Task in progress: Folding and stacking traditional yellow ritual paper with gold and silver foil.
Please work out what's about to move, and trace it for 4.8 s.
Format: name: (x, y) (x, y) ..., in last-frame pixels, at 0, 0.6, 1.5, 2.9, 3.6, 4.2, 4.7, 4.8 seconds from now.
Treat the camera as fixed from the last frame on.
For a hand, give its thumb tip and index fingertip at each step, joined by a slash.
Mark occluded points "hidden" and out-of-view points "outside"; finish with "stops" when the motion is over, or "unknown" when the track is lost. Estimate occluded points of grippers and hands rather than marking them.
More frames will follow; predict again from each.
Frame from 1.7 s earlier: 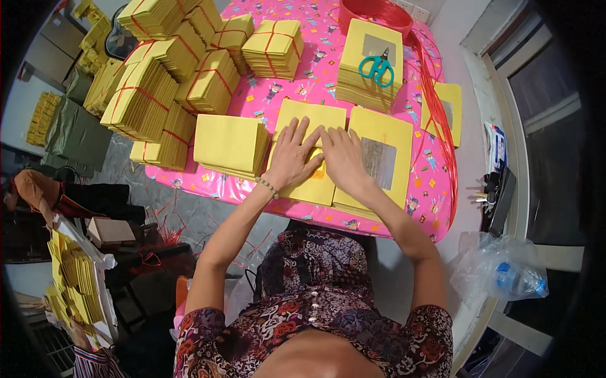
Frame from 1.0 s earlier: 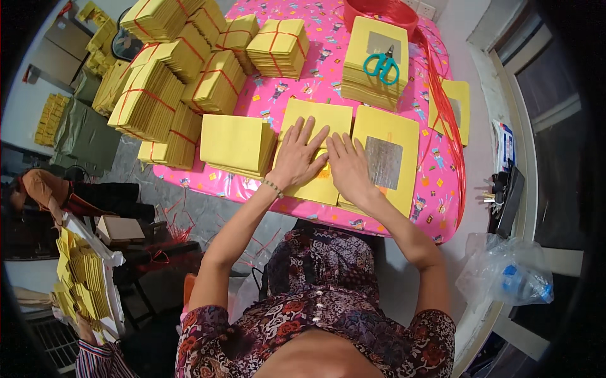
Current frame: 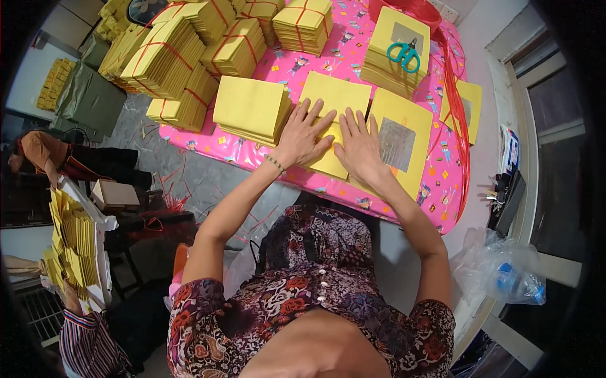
yellow foil ritual paper sheaf: (336, 97) (336, 98) (334, 91) (252, 102) (256, 108) (259, 110) (252, 107) (252, 107)
yellow foil ritual paper sheaf: (329, 161) (329, 161) (329, 161) (329, 161) (329, 161) (329, 161) (321, 131) (321, 130)
left hand: (331, 138)/(335, 111) (326, 133)/(326, 107) (324, 104)/(328, 104) (226, 101)/(221, 96) (236, 105)/(228, 100) (237, 103)/(231, 95) (245, 116)/(247, 107) (273, 141)/(272, 130)
right hand: (337, 145)/(344, 117) (339, 137)/(341, 122) (344, 121)/(351, 116) (275, 90)/(284, 81) (282, 100)/(291, 83) (276, 124)/(274, 112) (334, 173)/(338, 154) (333, 171)/(336, 155)

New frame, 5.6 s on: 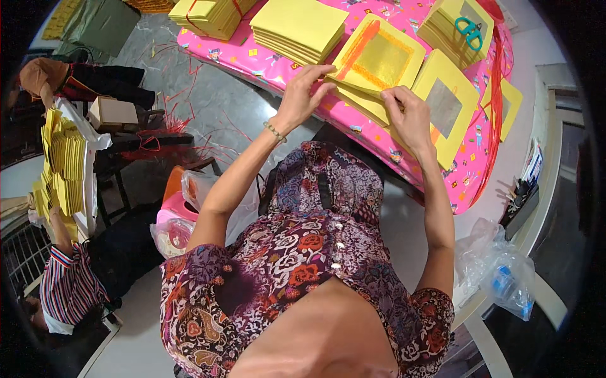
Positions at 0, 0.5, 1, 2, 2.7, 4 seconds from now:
left hand: (334, 86)/(332, 69) (334, 79)/(332, 69) (333, 74)/(331, 68) (329, 86)/(337, 67) (329, 83)/(335, 59) (357, 77)/(333, 60)
right hand: (384, 94)/(387, 97) (386, 94)/(387, 97) (365, 110)/(378, 90) (373, 95)/(376, 86) (369, 108)/(374, 87) (375, 96)/(378, 85)

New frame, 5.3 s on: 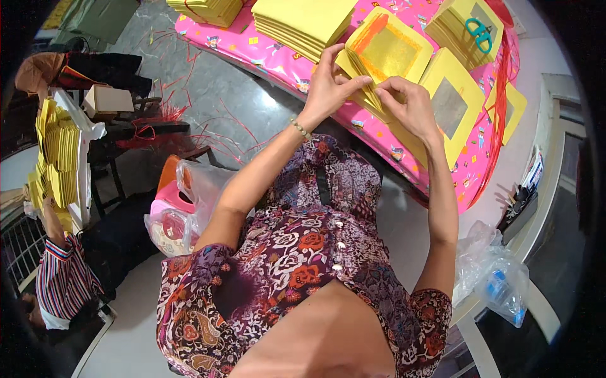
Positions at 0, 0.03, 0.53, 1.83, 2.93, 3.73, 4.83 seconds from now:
yellow foil ritual paper sheaf: (386, 50) (386, 50) (393, 51) (394, 38) stops
left hand: (366, 80)/(344, 50) (366, 80)/(344, 50) (361, 83)/(375, 59) (396, 80)/(405, 48) (392, 81)/(399, 51) (385, 82)/(399, 53) unknown
right hand: (380, 92)/(382, 90) (380, 91)/(382, 90) (379, 91)/(380, 90) (403, 29)/(408, 28) (399, 76)/(405, 58) (387, 87)/(400, 62) (386, 87)/(396, 64)

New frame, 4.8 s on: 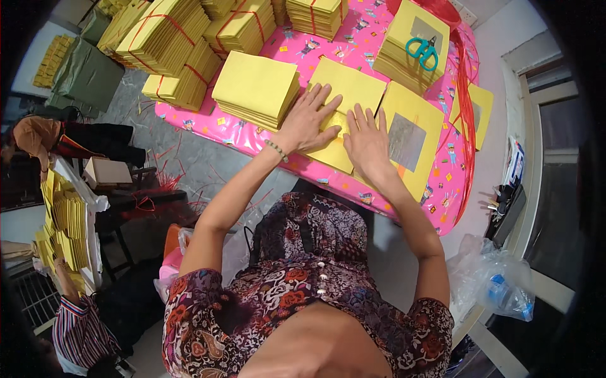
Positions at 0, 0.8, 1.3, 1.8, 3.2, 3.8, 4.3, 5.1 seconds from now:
yellow foil ritual paper sheaf: (347, 88) (345, 84) (347, 77) (338, 64) (264, 86) (263, 81) (259, 75) (257, 77)
yellow foil ritual paper sheaf: (333, 150) (333, 150) (333, 150) (333, 150) (333, 150) (333, 150) (331, 122) (331, 118)
right hand: (346, 136)/(352, 111) (353, 110)/(360, 111) (364, 106)/(369, 105) (358, 108)/(355, 107) (278, 104)/(292, 107) (301, 109)/(314, 100) (334, 161)/(340, 147) (338, 143)/(348, 145)

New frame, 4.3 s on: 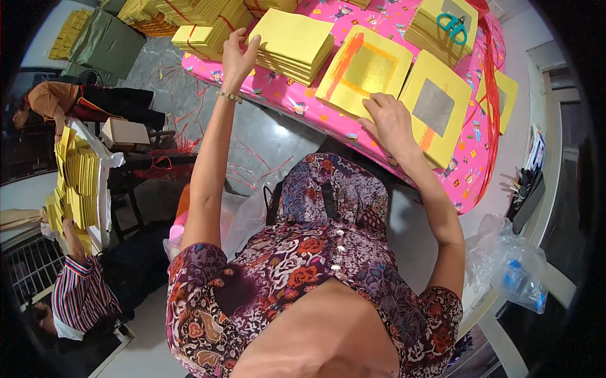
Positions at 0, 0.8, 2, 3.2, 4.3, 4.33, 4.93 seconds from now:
yellow foil ritual paper sheaf: (365, 72) (367, 67) (366, 69) (370, 68) (377, 50) stops
left hand: (259, 38)/(245, 31) (325, 103)/(319, 83) (325, 99)/(320, 84) (352, 99)/(361, 86) (370, 92)/(382, 67) (374, 91)/(384, 64) (381, 87)/(384, 58)
right hand: (362, 121)/(369, 107) (368, 102)/(377, 106) (371, 100)/(378, 106) (373, 109)/(372, 89) (399, 53)/(402, 50) (400, 50)/(403, 47) (394, 48)/(398, 43)

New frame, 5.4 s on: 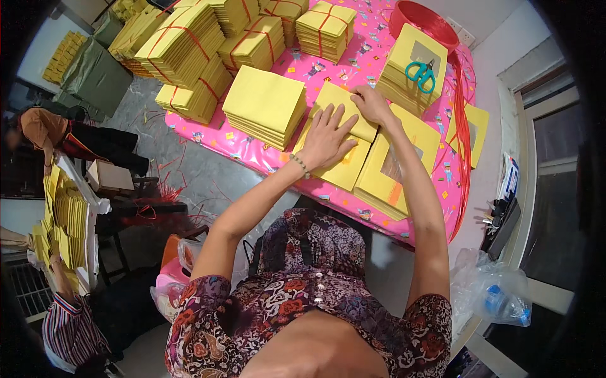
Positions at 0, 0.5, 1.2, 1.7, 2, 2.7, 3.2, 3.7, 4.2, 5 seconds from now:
yellow foil ritual paper sheaf: (347, 110) (347, 107) (351, 107) (349, 108) (350, 108) (349, 109) (351, 104) (351, 88) (263, 88) (270, 101)
left hand: (355, 142)/(357, 116) (351, 140)/(353, 115) (348, 138)/(353, 116) (337, 147)/(340, 120) (336, 148)/(337, 120) (335, 147)/(327, 116) (348, 128)/(333, 115) (344, 105)/(336, 96) (241, 97)/(238, 93) (256, 110)/(234, 105)
right hand: (352, 96)/(353, 92) (361, 141)/(363, 130) (350, 152)/(360, 132) (348, 149)/(350, 127) (348, 151)/(350, 132) (356, 146)/(356, 139) (357, 125)/(363, 128) (373, 104)/(383, 87) (293, 76)/(298, 69) (292, 97)/(303, 88)

